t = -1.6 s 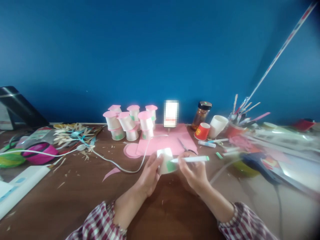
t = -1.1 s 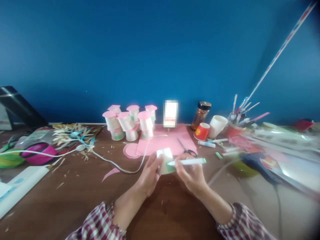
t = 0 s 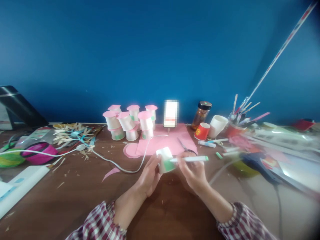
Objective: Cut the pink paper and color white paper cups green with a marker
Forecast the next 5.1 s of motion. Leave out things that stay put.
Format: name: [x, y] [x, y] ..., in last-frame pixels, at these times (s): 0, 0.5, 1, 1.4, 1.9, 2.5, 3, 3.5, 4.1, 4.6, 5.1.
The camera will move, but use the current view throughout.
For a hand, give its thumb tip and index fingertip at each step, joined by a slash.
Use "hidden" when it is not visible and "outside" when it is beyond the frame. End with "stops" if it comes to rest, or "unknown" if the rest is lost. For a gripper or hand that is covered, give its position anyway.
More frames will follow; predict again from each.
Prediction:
white paper cup with green coloring: [166, 161] [166, 161] [165, 159] [164, 159] [164, 160] [163, 160] [164, 160] [164, 161] [168, 147] [169, 150] [168, 153]
green marker with white barrel: [190, 159] [189, 160] [188, 159] [188, 159] [187, 159] [189, 159] [188, 158] [197, 158] [195, 158] [191, 156] [192, 157]
left hand: [161, 154]/[166, 152] [161, 154]/[166, 151] [159, 153]/[165, 153] [158, 153]/[166, 152] [158, 153]/[166, 153] [158, 152]/[166, 152] [158, 153]/[166, 152] [159, 154]/[164, 153] [162, 142]/[168, 144] [164, 145]/[167, 145] [161, 150]/[165, 149]
right hand: [179, 158]/[178, 161] [178, 159]/[177, 162] [178, 158]/[177, 162] [177, 158]/[177, 160] [177, 159]/[176, 163] [178, 159]/[178, 161] [177, 158]/[177, 160] [186, 155]/[184, 153] [187, 151]/[184, 148] [182, 154]/[181, 152] [181, 154]/[180, 153]

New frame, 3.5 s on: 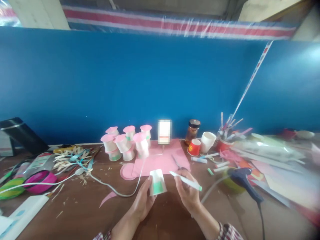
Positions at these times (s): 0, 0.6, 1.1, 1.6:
white paper cup with green coloring: [158, 183] [162, 168] [163, 170] [162, 173]
left hand: [153, 176]/[158, 175] [156, 164]/[162, 164] [158, 166]/[161, 165] [155, 170]/[159, 168]

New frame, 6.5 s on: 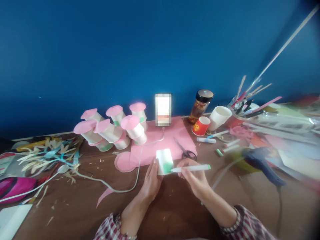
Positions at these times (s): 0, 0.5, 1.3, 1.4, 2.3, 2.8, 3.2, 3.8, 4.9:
white paper cup with green coloring: [165, 162] [164, 160] [161, 157] [163, 158] [167, 162] [168, 162] [166, 164] [170, 168] [170, 169]
green marker with white barrel: [191, 168] [194, 165] [195, 173] [200, 175] [192, 177] [198, 176] stops
left hand: [156, 161]/[162, 156] [155, 159]/[163, 156] [153, 154]/[162, 153] [154, 155]/[163, 152] [159, 157]/[165, 155] [160, 159]/[167, 157] [156, 158]/[165, 155] [160, 161]/[169, 158] [163, 162]/[170, 160]
right hand: [180, 167]/[179, 170] [186, 163]/[184, 163] [183, 170]/[184, 167] [185, 171]/[185, 167] [178, 175]/[177, 173] [185, 172]/[183, 169] [186, 169]/[184, 168] [185, 172]/[183, 169] [184, 173]/[182, 170]

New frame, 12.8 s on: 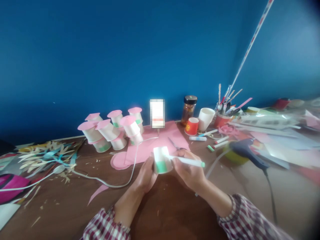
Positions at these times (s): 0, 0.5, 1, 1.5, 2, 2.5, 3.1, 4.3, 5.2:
green marker with white barrel: [187, 161] [187, 161] [188, 160] [187, 158] [189, 160] [188, 160] [186, 160] [187, 161] [193, 154]
right hand: [175, 159]/[173, 159] [175, 159]/[173, 160] [175, 158]/[174, 158] [176, 157]/[174, 158] [176, 159]/[174, 158] [176, 158]/[174, 157] [175, 159]/[175, 160] [176, 159]/[175, 160] [181, 151]/[180, 152]

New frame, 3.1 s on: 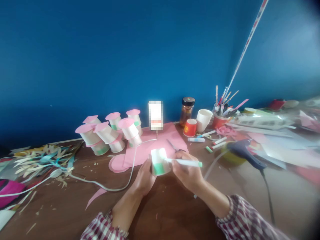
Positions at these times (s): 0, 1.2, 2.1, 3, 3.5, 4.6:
white paper cup with green coloring: [160, 162] [160, 162] hidden [161, 155] [161, 157] [162, 157]
green marker with white barrel: [185, 162] [185, 162] [191, 156] [187, 164] [183, 166] [182, 166]
left hand: [159, 161]/[159, 164] [152, 155]/[160, 159] unknown
right hand: [174, 161]/[173, 162] [174, 161]/[173, 162] [179, 153]/[178, 154] [175, 160]/[174, 158] [174, 161]/[171, 162] [173, 162]/[169, 159]

